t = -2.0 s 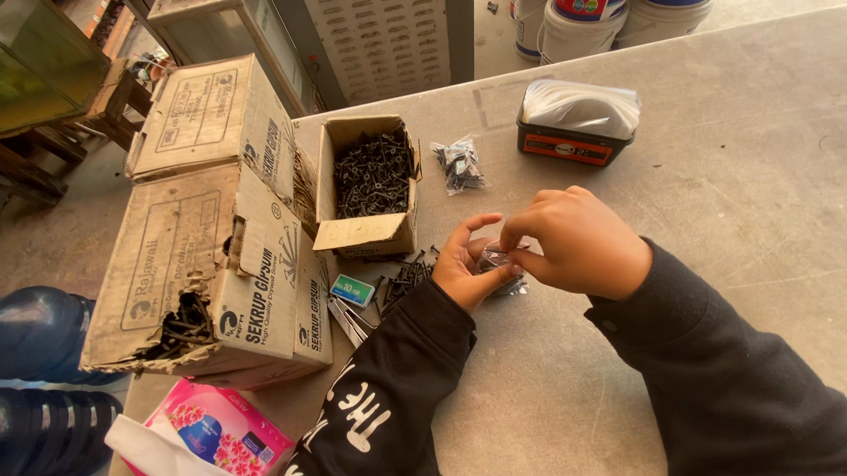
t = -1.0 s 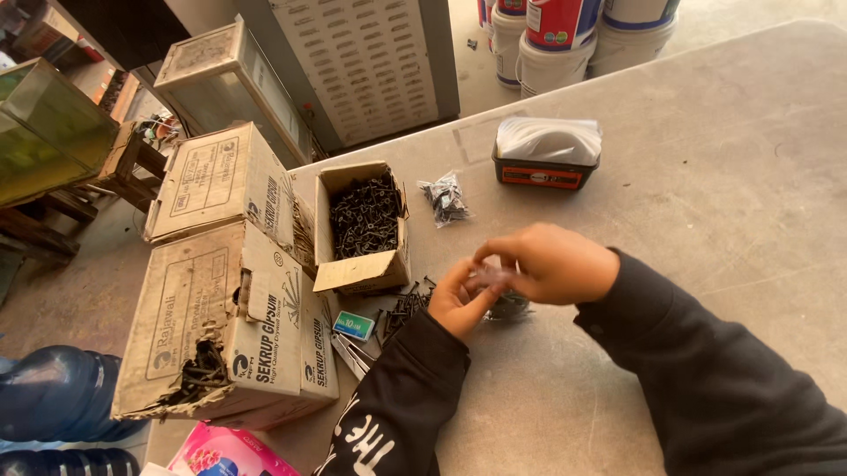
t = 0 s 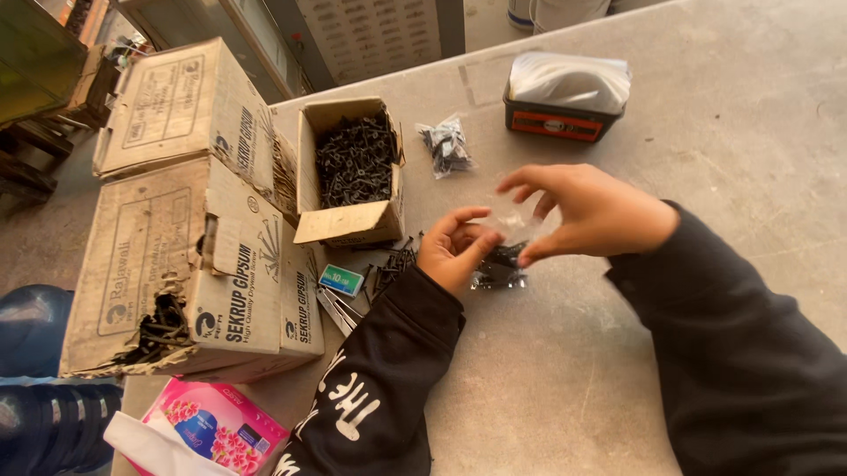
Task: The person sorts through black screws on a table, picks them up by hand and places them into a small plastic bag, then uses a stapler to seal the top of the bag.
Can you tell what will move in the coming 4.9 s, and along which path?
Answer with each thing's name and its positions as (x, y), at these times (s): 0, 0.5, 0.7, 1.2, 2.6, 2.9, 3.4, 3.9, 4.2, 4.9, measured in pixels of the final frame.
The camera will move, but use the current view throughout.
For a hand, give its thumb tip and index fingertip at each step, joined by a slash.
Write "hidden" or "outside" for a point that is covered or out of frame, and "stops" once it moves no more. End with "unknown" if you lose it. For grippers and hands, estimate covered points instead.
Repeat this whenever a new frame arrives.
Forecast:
small clear plastic bag of black screws: (500, 258) (502, 256) (500, 258) (508, 241) (510, 248) stops
left hand: (503, 233)/(489, 207) (487, 231)/(491, 225) (486, 218)/(486, 213) (485, 218)/(484, 194) (490, 217)/(488, 215) (487, 222)/(491, 217) (493, 220)/(496, 219) (480, 228)/(499, 223) (496, 225)/(496, 223) (484, 230)/(498, 229)
right hand: (522, 266)/(501, 191) (538, 212)/(538, 184) (520, 228)/(515, 200) (498, 225)/(506, 223) (528, 210)/(538, 211) (528, 224)/(534, 218) (530, 224)/(533, 220) (541, 221)/(532, 226) (528, 224)/(535, 218) (536, 222)/(533, 229)

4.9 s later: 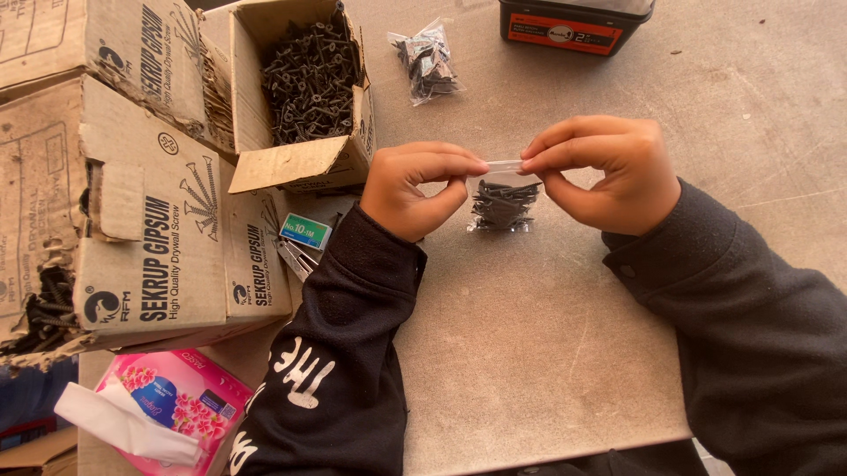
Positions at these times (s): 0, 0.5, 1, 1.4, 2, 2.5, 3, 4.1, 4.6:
small clear plastic bag of black screws: (503, 200) (502, 199) (499, 201) (499, 200) (496, 204) (484, 208) (461, 225) (351, 340) (409, 304)
metal stapler with yellow tip: (298, 260) (298, 260) (298, 260) (298, 260) (298, 260) (298, 260) (298, 260) (299, 280) (406, 218)
left hand: (468, 171)/(485, 170) (481, 160)/(492, 155) (468, 168)/(487, 172) (483, 171)/(486, 157) (478, 169)/(481, 168) (459, 175)/(458, 169) (433, 188)/(433, 190) (313, 312)/(316, 310) (377, 272)/(379, 270)
right hand: (534, 160)/(529, 170) (532, 157)/(527, 160) (532, 166)/(517, 179) (526, 165)/(519, 150) (519, 172)/(522, 165) (501, 187)/(506, 178) (481, 188)/(480, 182) (292, 273)/(317, 283) (409, 224)/(400, 221)

